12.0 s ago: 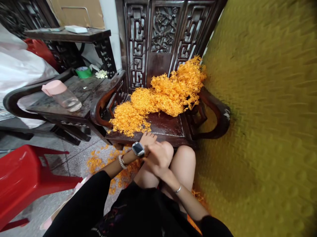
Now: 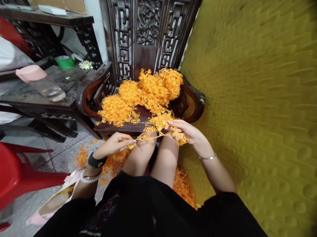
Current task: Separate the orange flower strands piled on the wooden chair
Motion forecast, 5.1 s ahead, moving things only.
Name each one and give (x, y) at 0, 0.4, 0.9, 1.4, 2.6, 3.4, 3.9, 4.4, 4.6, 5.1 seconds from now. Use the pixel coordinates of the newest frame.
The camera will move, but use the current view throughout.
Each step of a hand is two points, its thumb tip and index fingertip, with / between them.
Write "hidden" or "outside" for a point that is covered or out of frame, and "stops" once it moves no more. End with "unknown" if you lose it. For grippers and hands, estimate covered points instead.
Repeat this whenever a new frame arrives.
small bunch of orange flower strands: (161, 125) (165, 119) (155, 114) (165, 112) stops
single branching orange flower strand: hidden hidden hidden (143, 120) (136, 125) (148, 133) (151, 136) (152, 151) (153, 142) (152, 136)
left hand: (135, 142)/(134, 148) (136, 134)/(140, 136) (128, 107)/(131, 115) (118, 102)/(119, 109) (128, 97)/(126, 109) (122, 100)/(114, 102) (145, 99)/(148, 110) (113, 85)/(114, 94) (115, 97)/(111, 99) (147, 117)/(145, 125)
right hand: (168, 123)/(167, 129) (171, 122)/(169, 125) (164, 120)/(161, 118) (160, 133)/(170, 142) (135, 122)/(138, 132) (151, 119)/(149, 123) (155, 117)/(157, 127) (160, 126)/(161, 141) (162, 120)/(163, 133) (157, 118)/(160, 130)

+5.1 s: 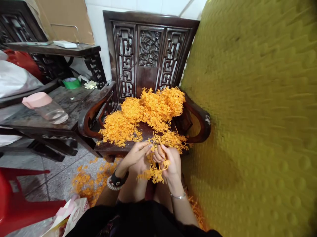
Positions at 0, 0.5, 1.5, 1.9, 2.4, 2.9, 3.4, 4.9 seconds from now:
single branching orange flower strand: (156, 166) (200, 174) (157, 147) (179, 164) (177, 177) (171, 157) (177, 178) (183, 154)
left hand: (149, 143)/(147, 150) (116, 129)/(117, 135) (155, 149)/(153, 128) (146, 156)/(139, 162) (136, 179)/(123, 181) (152, 169)/(145, 173) (126, 187)/(126, 186) (136, 128)/(135, 112)
right hand: (161, 144)/(164, 158) (208, 139)/(212, 156) (165, 136)/(163, 138) (158, 159)/(155, 163) (175, 174)/(163, 173) (167, 145)/(169, 159) (179, 169)/(172, 176) (175, 128)/(175, 139)

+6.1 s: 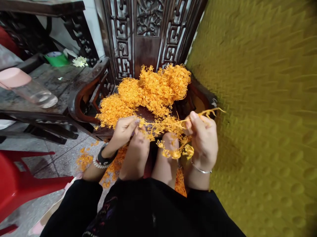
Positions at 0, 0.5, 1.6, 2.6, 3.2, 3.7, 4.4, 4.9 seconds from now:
single branching orange flower strand: (171, 135) (167, 139) (150, 128) (183, 96) (159, 178) (153, 171) stops
left hand: (142, 123)/(140, 135) (125, 113)/(126, 112) (149, 134)/(151, 144) (154, 131)/(157, 141) (127, 119)/(138, 129) (146, 132)/(149, 142) (142, 133)/(142, 137) unknown
right hand: (190, 113)/(188, 131) (180, 113)/(176, 126) (155, 100)/(160, 108) (175, 78)/(174, 83) (148, 162)/(147, 152) (145, 139)/(144, 124) (142, 141)/(137, 130) (158, 127)/(155, 138)

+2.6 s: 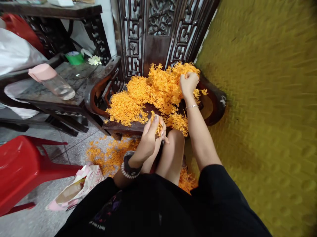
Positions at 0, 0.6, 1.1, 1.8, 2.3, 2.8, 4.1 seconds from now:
single branching orange flower strand: (191, 93) (164, 169) (159, 158) (156, 159) (157, 161) hidden (152, 157)
left hand: (162, 120)/(164, 130) (137, 109)/(146, 120) (153, 123)/(156, 134) (150, 125)/(149, 129) unknown
right hand: (183, 76)/(182, 80) (154, 153)/(153, 144) (152, 129)/(152, 116) (149, 133)/(145, 123) (165, 120)/(161, 131) (199, 98)/(190, 110) (136, 108)/(141, 118)

